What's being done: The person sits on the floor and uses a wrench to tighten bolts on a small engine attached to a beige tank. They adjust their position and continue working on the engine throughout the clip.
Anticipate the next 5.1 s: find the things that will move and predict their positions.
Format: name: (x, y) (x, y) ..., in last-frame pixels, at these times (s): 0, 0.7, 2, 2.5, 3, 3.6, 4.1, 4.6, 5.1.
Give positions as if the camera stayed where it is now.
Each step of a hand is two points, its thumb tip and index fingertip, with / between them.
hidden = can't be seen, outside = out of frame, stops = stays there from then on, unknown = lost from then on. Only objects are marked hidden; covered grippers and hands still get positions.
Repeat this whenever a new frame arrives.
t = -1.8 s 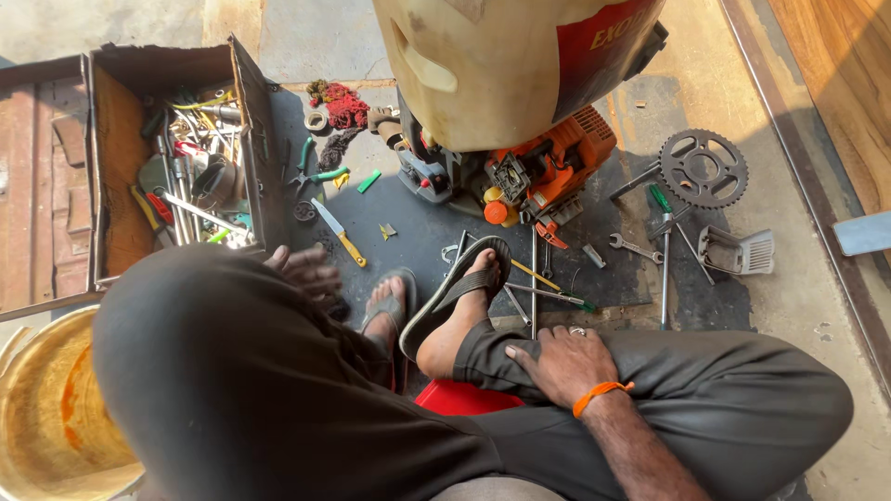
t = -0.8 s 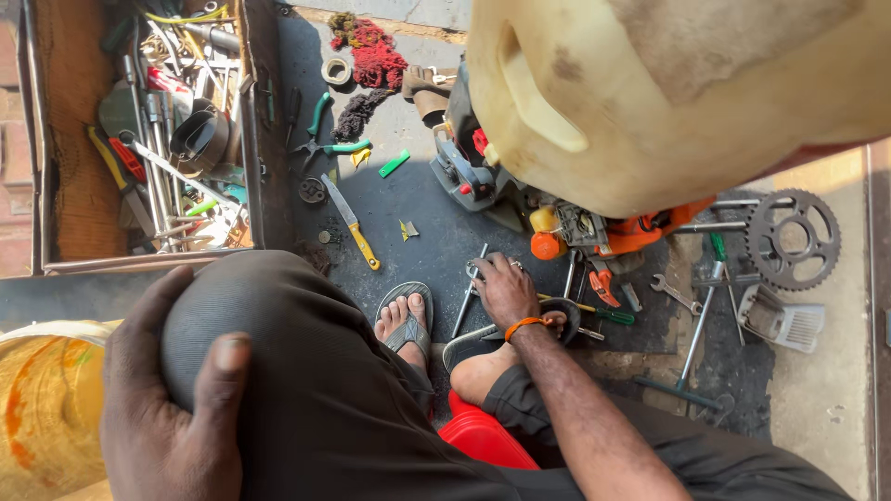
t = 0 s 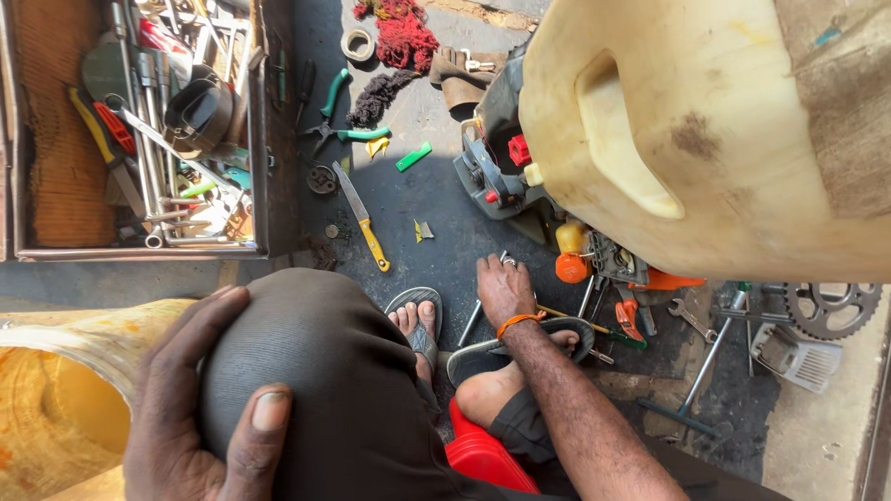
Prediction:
small curved metal bracket: (486, 270) (486, 270) (481, 250) (586, 364) (665, 386) (576, 275) (592, 235) (610, 242) (606, 240)
left hand: (280, 387)/(223, 296) (267, 387)/(217, 301) (276, 350)/(217, 280) (556, 335)/(539, 286) (564, 287)/(560, 283) (544, 252)/(543, 240) (564, 225)/(570, 215) (583, 226)/(590, 221) (580, 227)/(582, 221)
right hand: (488, 279)/(487, 271) (497, 272)/(509, 265) (479, 254)/(487, 249) (559, 329)/(549, 325) (499, 344)/(517, 348) (531, 317)/(520, 308) (558, 335)/(554, 327) (543, 342)/(551, 333) (535, 347)/(543, 338)

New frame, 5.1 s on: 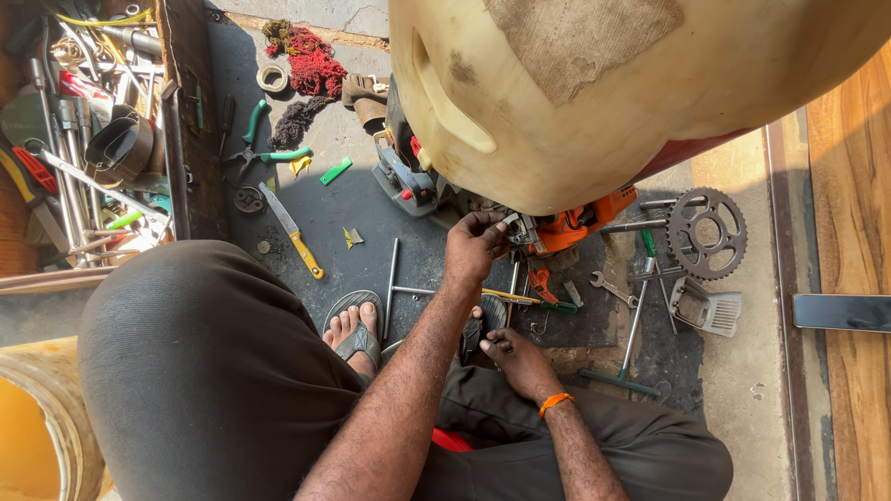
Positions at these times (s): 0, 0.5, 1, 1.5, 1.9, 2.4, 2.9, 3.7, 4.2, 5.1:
steel T-handle socket wrench: (423, 291) (423, 291) (423, 291) (423, 291) (423, 291) (455, 291) (460, 287) (479, 281) stops
left hand: (501, 223)/(503, 218) (500, 222)/(502, 218) (506, 222)/(497, 222) (482, 210)/(481, 218) (399, 297)/(399, 299) (419, 295)/(412, 296) (418, 286)/(415, 289) (478, 221)/(476, 235) (489, 208)/(488, 222) (492, 211)/(494, 226)
right hand: (483, 344)/(493, 337) (479, 346)/(489, 338) (481, 348)/(491, 339) (478, 344)/(488, 335) (470, 340)/(476, 331) (473, 332)/(476, 325) (462, 313)/(471, 311) (483, 358)/(484, 356) (469, 328)/(475, 327) (466, 330)/(471, 331)

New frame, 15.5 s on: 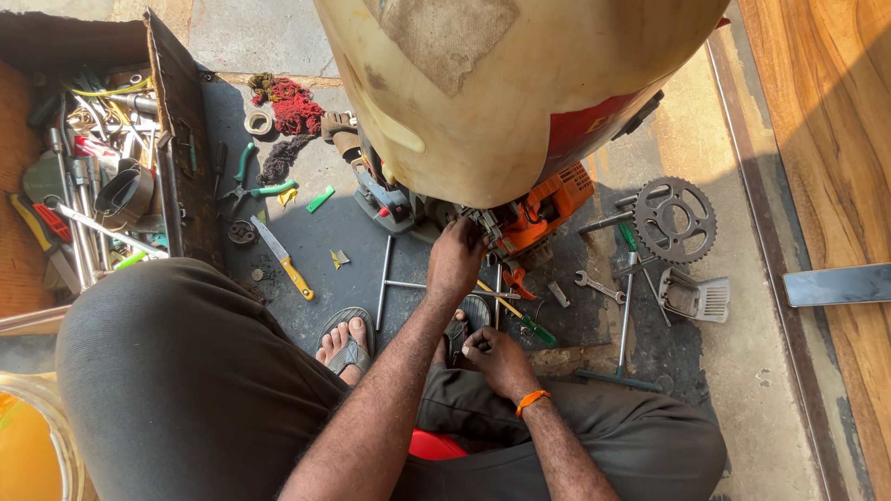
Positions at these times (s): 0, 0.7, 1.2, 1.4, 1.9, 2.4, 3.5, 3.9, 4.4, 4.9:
left hand: (487, 239)/(476, 234) (486, 237)/(473, 230) (488, 237)/(476, 236) (487, 238)/(477, 230) (487, 239)/(474, 233) (487, 243)/(483, 225) (497, 287)/(500, 298) (458, 221)/(456, 224) (475, 219)/(474, 224) (476, 221)/(477, 232)
right hand: (466, 349)/(472, 350) (467, 349)/(472, 350) (467, 350)/(473, 349) (466, 350)/(471, 350) (466, 350)/(472, 350) (468, 350)/(474, 350) (506, 305)/(507, 301) (480, 320)/(484, 321) (481, 330)/(483, 332) (479, 334)/(484, 336)

